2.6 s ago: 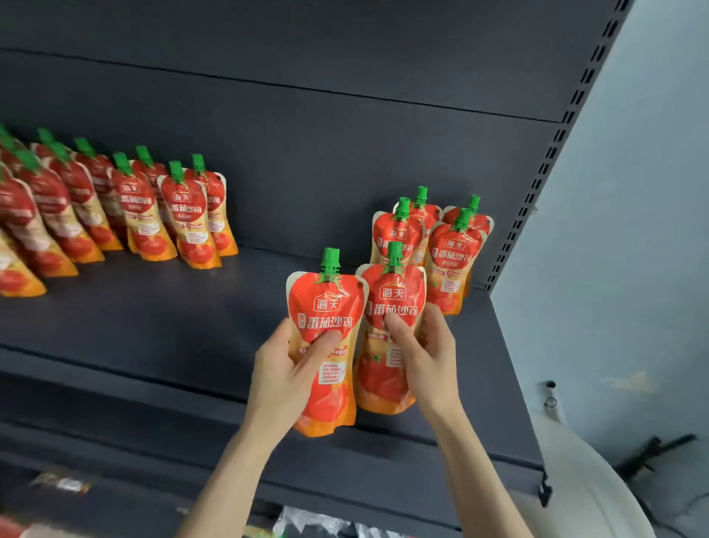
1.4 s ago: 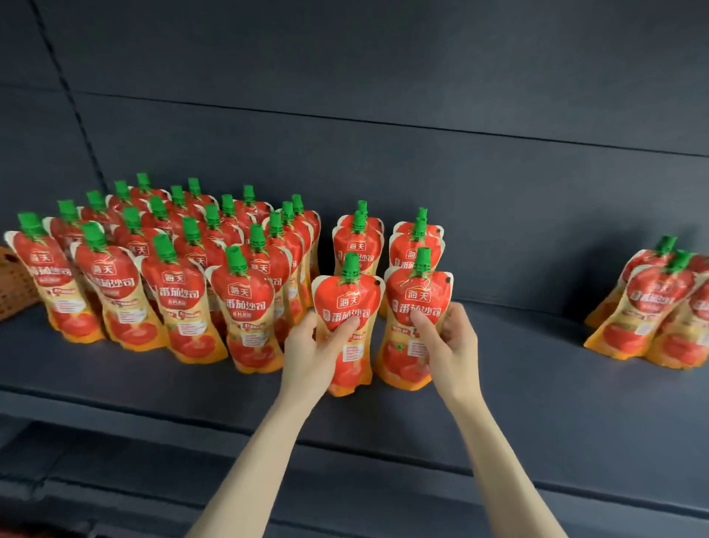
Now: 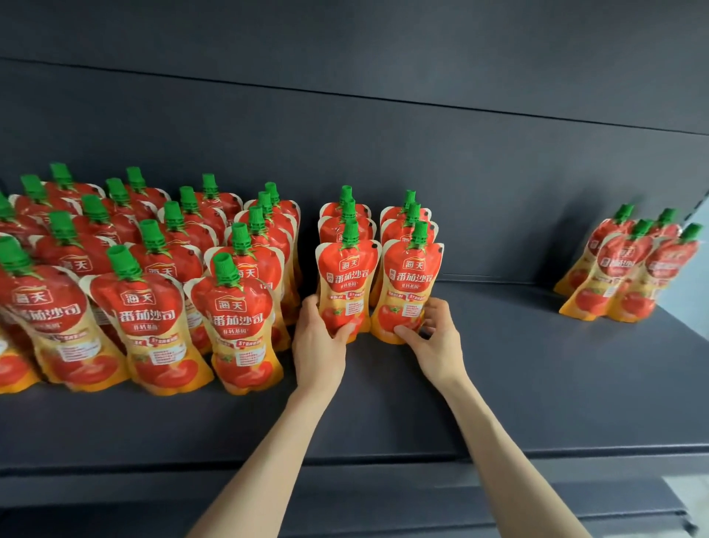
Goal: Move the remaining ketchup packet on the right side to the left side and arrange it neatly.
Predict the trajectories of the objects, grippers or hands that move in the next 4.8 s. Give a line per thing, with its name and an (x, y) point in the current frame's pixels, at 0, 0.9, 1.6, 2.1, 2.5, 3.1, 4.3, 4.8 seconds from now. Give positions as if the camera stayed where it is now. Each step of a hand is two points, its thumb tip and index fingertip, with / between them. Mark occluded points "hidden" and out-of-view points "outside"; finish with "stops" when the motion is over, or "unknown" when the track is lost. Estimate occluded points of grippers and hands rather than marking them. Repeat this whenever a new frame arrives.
red ketchup pouch with green cap: (347, 284) (347, 283) (345, 281) (345, 280) (347, 279) (343, 258) stops
red ketchup pouch with green cap: (407, 286) (408, 282) (408, 283) (407, 283) (408, 283) (413, 260) stops
red ketchup pouch with green cap: (608, 275) (608, 275) (608, 275) (608, 275) (608, 275) (608, 275) (611, 275) (663, 357)
red ketchup pouch with green cap: (654, 277) (654, 277) (654, 277) (654, 277) (654, 277) (654, 277) (656, 279) outside
left hand: (354, 319)/(322, 296) (353, 315)/(322, 301) (350, 314)/(319, 297) (350, 313)/(319, 298) (354, 327)/(318, 302) (563, 315)/(561, 313) (634, 261)/(618, 254) (703, 328)/(669, 328)
right hand: (397, 325)/(415, 305) (398, 321)/(414, 296) (401, 319)/(412, 297) (400, 319)/(412, 297) (410, 322)/(424, 298) (632, 319)/(627, 312) (669, 261)/(665, 253) outside

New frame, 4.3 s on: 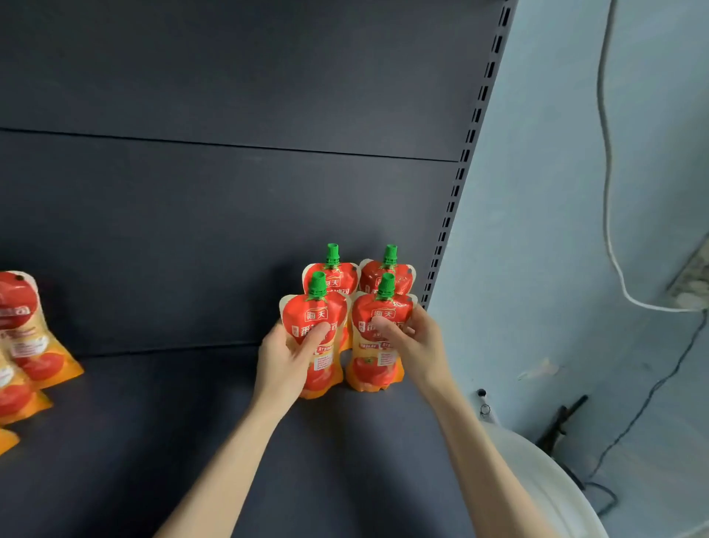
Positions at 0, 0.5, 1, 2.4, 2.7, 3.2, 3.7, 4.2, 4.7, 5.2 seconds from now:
red ketchup pouch with green cap: (315, 338) (206, 522) outside outside outside outside outside outside outside outside
red ketchup pouch with green cap: (378, 337) (316, 490) outside outside outside outside outside outside outside outside
left hand: (325, 322)/(317, 312) (209, 482)/(204, 469) unknown
right hand: (375, 317)/(379, 304) (300, 422)/(302, 405) outside outside outside outside outside outside outside outside

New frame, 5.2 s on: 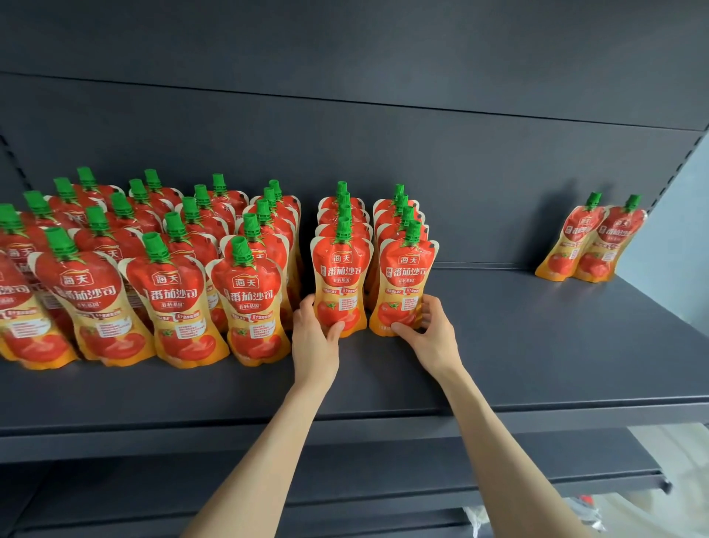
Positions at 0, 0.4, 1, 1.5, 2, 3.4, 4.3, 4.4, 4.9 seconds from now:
red ketchup pouch with green cap: (403, 285) (402, 285) (411, 256) stops
red ketchup pouch with green cap: (572, 242) (572, 242) (572, 242) (572, 242) (576, 240) (513, 499) (345, 317) (341, 316) (340, 313)
red ketchup pouch with green cap: (610, 243) (610, 243) (610, 243) (610, 243) (613, 241) (543, 429) (407, 312) stops
left hand: (341, 318)/(316, 293) (345, 324)/(308, 294) (540, 302)/(541, 295) (635, 260)/(633, 252) (599, 212)/(580, 194) (530, 412)/(517, 400) (353, 275)/(349, 269) (351, 288)/(341, 272) (349, 350)/(322, 328)
right hand: (391, 319)/(411, 297) (394, 321)/(416, 295) (606, 297)/(601, 285) (692, 267)/(688, 260) (628, 213)/(632, 200) (549, 365)/(547, 361) (407, 275)/(407, 267) (403, 283)/(405, 271) (393, 339)/(417, 318)

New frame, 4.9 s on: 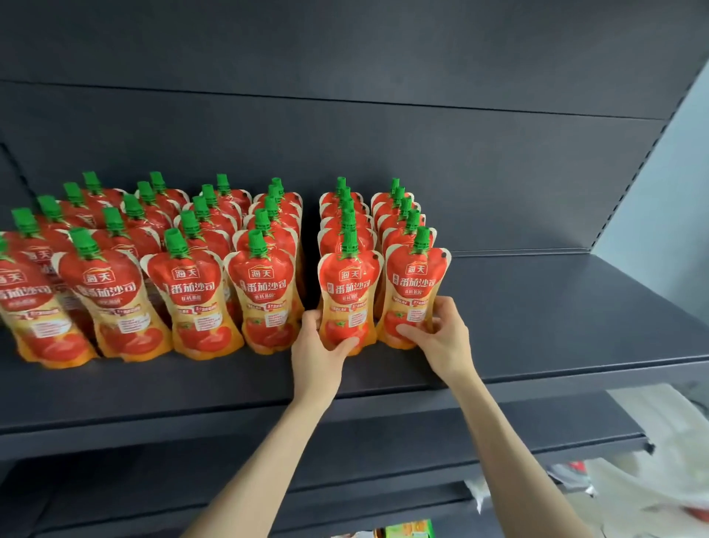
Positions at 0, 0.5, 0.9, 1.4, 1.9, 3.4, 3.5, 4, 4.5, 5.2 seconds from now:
left hand: (359, 333)/(333, 314) (357, 330)/(325, 313) (356, 330)/(324, 312) (358, 329)/(325, 310) (357, 328)/(323, 307) (344, 347)/(322, 326) (326, 352)/(309, 337) (273, 335)/(233, 309) (276, 326)/(238, 305) (281, 320)/(246, 309)
right hand: (399, 321)/(421, 301) (403, 327)/(419, 307) (405, 327)/(420, 306) (406, 327)/(419, 305) (406, 328)/(418, 305) (406, 337)/(435, 304) (404, 338)/(426, 311) (338, 330)/(367, 299) (334, 318)/(380, 286) (337, 316)/(372, 289)

